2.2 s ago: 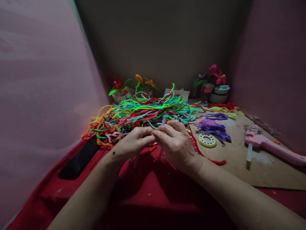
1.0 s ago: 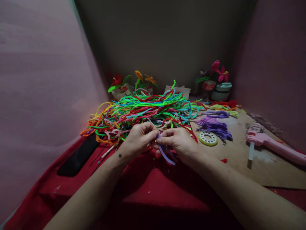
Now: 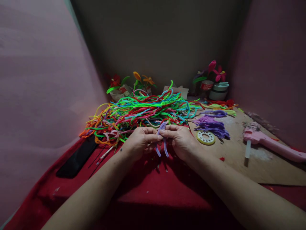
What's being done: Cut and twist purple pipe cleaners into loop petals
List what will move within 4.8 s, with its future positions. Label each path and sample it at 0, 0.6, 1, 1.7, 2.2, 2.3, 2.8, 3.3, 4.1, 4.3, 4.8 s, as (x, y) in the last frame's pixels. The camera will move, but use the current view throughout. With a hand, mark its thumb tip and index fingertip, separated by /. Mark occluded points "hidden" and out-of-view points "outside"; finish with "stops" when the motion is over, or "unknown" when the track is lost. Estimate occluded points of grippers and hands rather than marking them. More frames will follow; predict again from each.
right hand: (160, 132)/(160, 131) (160, 132)/(159, 129) (160, 129)/(160, 129) (164, 126)/(162, 125) (163, 126)/(160, 126) (163, 127)/(160, 126) (162, 130)/(160, 129) (161, 133)/(158, 131) (162, 129)/(161, 130) (162, 127)/(162, 128) (162, 127)/(161, 127)

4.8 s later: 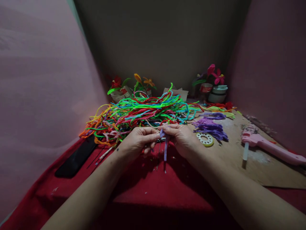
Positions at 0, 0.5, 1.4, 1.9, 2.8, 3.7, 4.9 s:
light purple pipe cleaner loop petal: (164, 135) (158, 124) (159, 125) (161, 126) (162, 135) (158, 129) (157, 140)
left hand: (160, 135)/(159, 140) (155, 128)/(153, 131) (159, 135)/(158, 132) (161, 134)/(160, 131) (161, 142)/(161, 146) (159, 132)/(156, 135) (157, 133)/(156, 136)
right hand: (162, 128)/(160, 128) (158, 135)/(160, 136) (167, 130)/(165, 130) (163, 133)/(159, 133) (162, 127)/(164, 130) (159, 130)/(156, 134) (155, 140)/(160, 148)

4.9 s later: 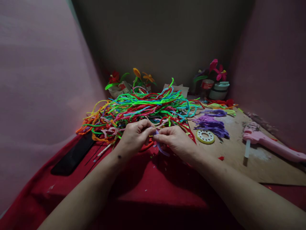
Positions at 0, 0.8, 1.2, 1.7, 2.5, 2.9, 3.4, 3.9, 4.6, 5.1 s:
light purple pipe cleaner loop petal: (157, 137) (155, 133) (157, 135) (158, 127) (163, 124) (164, 122) (165, 123) (158, 127) (158, 132) (163, 122)
left hand: (157, 130)/(156, 133) (157, 130)/(156, 135) (157, 131)/(156, 132) (157, 134)/(153, 140) (153, 126)/(152, 131) (166, 132)/(165, 137) (163, 137)/(161, 136) (157, 129)/(158, 128) (158, 127)/(160, 130) (161, 132)/(161, 129)
right hand: (155, 137)/(161, 145) (154, 137)/(159, 145) (156, 137)/(158, 144) (157, 129)/(158, 137) (161, 125)/(165, 133) (163, 123)/(163, 130) (163, 124)/(166, 133) (157, 134)/(160, 139) (159, 137)/(161, 142) (162, 126)/(161, 127)

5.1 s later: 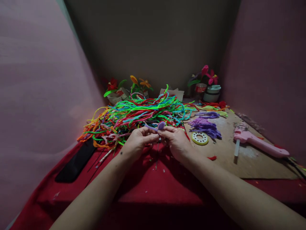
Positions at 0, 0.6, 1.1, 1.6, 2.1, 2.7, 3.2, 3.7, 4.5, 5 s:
light purple pipe cleaner loop petal: (160, 127) (160, 131) (158, 133) (164, 130) (158, 131) (162, 130) (166, 129) (182, 103) hidden hidden
left hand: (159, 136)/(159, 134) (158, 137)/(158, 135) (155, 137)/(154, 144) (156, 139)/(157, 141) (152, 129)/(155, 146) (158, 136)/(157, 144) (157, 139)/(159, 140) (174, 111)/(171, 113) (196, 100)/(194, 103) (175, 121)/(173, 115)
right hand: (159, 132)/(158, 133) (160, 135)/(160, 139) (157, 136)/(155, 138) (160, 135)/(166, 138) (158, 135)/(159, 138) (157, 134)/(158, 136) (161, 130)/(163, 133) (161, 129)/(157, 134) (150, 144)/(145, 144) unknown

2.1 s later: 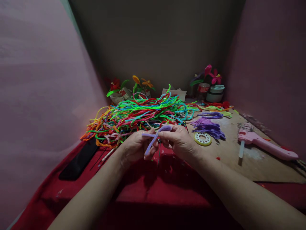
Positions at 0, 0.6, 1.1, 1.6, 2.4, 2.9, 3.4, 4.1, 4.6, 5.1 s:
light purple pipe cleaner loop petal: (160, 131) (164, 130) (168, 129) (184, 103) hidden hidden hidden hidden hidden hidden
left hand: (155, 129)/(157, 146) (160, 136)/(159, 144) (159, 139)/(161, 139) (177, 110)/(173, 113) (199, 100)/(197, 103) (177, 121)/(175, 115) (169, 109)/(168, 112) (167, 103)/(166, 104) (160, 100)/(158, 91) (149, 113)/(149, 107)
right hand: (160, 134)/(161, 138) (159, 133)/(160, 136) (163, 130)/(165, 132) (163, 129)/(159, 134) (152, 144)/(147, 143) unknown

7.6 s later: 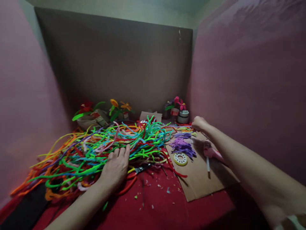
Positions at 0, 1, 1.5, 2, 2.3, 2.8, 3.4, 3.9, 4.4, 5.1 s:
long light purple pipe cleaner: (136, 105) (160, 119) (159, 141) (154, 153) (151, 151) (155, 150) (161, 154) (146, 152) (148, 157) (141, 144)
left hand: (123, 159)/(129, 146) (163, 152)/(163, 146) (130, 143)/(136, 147) (117, 141)/(125, 141) (110, 141)/(119, 139) (111, 141)/(121, 139) (111, 141)/(119, 138) (145, 152)/(149, 159) (149, 154)/(149, 162) (149, 153)/(150, 154)

